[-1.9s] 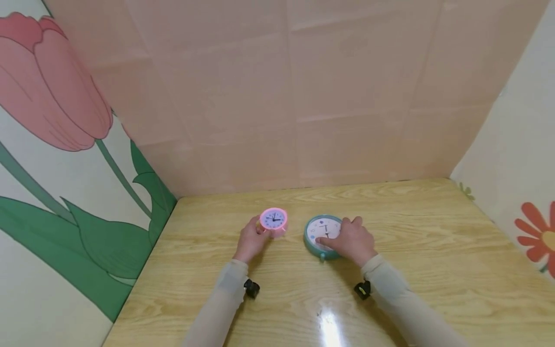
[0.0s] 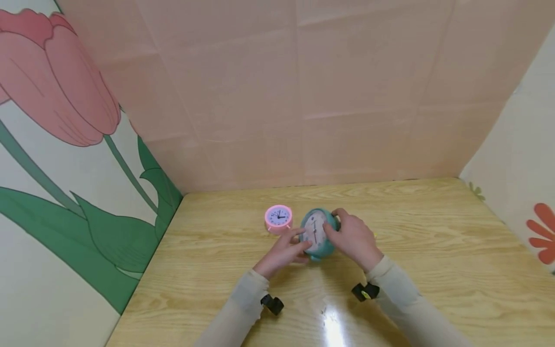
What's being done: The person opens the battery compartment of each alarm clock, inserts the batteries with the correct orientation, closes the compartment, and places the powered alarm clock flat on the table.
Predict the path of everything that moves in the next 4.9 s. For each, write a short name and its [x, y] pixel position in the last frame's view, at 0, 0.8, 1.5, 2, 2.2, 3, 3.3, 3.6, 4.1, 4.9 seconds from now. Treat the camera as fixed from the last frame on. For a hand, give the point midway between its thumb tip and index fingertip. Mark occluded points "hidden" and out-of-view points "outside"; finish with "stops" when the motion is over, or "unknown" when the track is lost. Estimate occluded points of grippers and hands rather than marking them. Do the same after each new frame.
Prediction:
teal alarm clock: [320, 234] [318, 236] [316, 235] [308, 237] [304, 237] [306, 243] stops
left hand: [319, 236] [320, 239] [316, 224] [314, 221] [306, 224] [303, 236] [305, 237] [305, 240] stops
right hand: [340, 219] [329, 225] [326, 226] [324, 225] [317, 232] [321, 248] [320, 250] stops

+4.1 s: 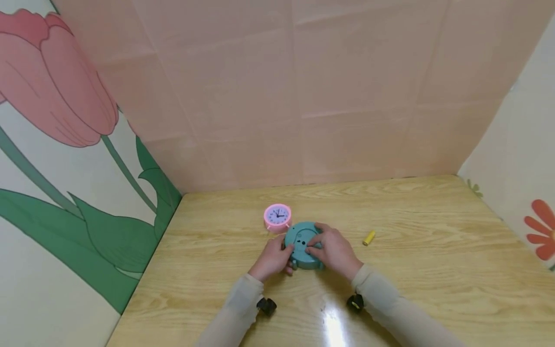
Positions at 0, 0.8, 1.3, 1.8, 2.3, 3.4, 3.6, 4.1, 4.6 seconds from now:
yellow battery: [369, 238] [369, 238] [369, 238] [369, 238] hidden hidden hidden [357, 232] [338, 226]
teal battery cover: [305, 249] [305, 248] [304, 247] [304, 244] [331, 227] [338, 239] stops
right hand: [317, 250] [316, 249] [317, 248] [318, 246] [343, 227] [371, 232] [379, 237] [368, 235] [346, 226]

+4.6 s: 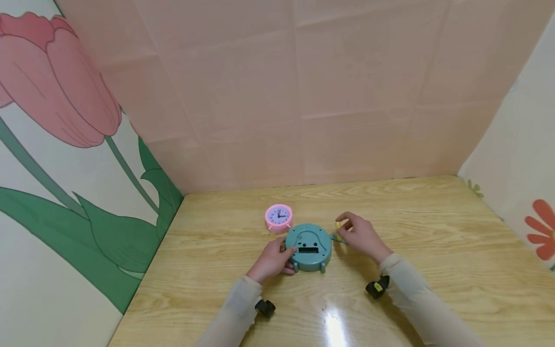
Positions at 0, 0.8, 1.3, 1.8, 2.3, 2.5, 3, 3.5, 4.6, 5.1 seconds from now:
yellow battery: [339, 226] [310, 245] [306, 250] stops
right hand: [347, 226] [322, 245] [322, 251] [330, 241] [330, 242] [331, 242] [331, 242] [330, 241] [329, 241] [324, 247]

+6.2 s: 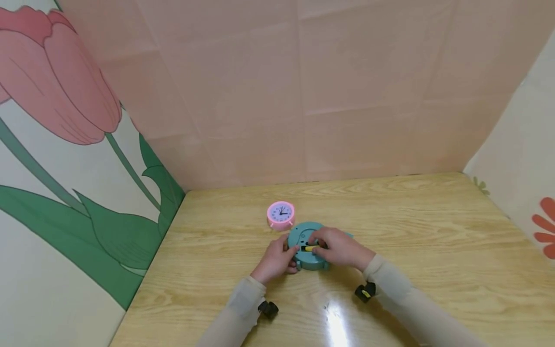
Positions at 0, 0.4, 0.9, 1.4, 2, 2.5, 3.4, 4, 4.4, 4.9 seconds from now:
right hand: [321, 248] [325, 252] [320, 241] [317, 246] [316, 251] [322, 251] [317, 252] [320, 230] stops

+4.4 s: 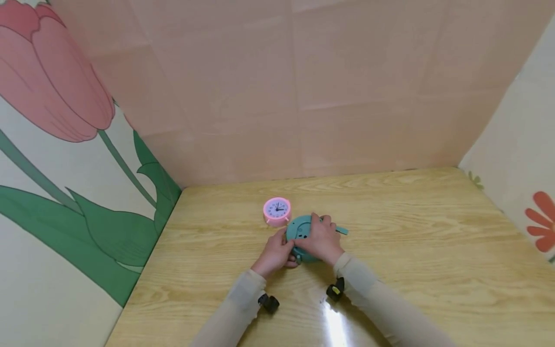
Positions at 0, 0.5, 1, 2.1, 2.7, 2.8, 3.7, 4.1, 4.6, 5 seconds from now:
teal battery cover: [342, 230] [342, 230] [342, 230] hidden [339, 229] [339, 229] [334, 220] [311, 232] [305, 237] [304, 237]
right hand: [314, 227] [314, 226] [313, 227] [322, 227] [352, 224] [351, 229] [345, 224] [327, 235] [318, 242] [317, 240]

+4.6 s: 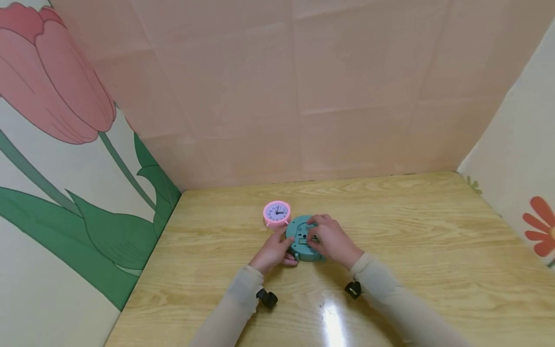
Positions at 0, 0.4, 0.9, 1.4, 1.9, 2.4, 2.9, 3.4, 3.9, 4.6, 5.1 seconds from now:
left hand: [303, 231] [303, 231] [303, 230] [302, 230] [302, 231] [302, 230] [302, 231] [296, 229] [306, 233] [315, 236] [314, 230]
right hand: [318, 245] [317, 243] [317, 244] [316, 243] [321, 227] [321, 227] [321, 227] [337, 228] [335, 229] [332, 217] [328, 218]

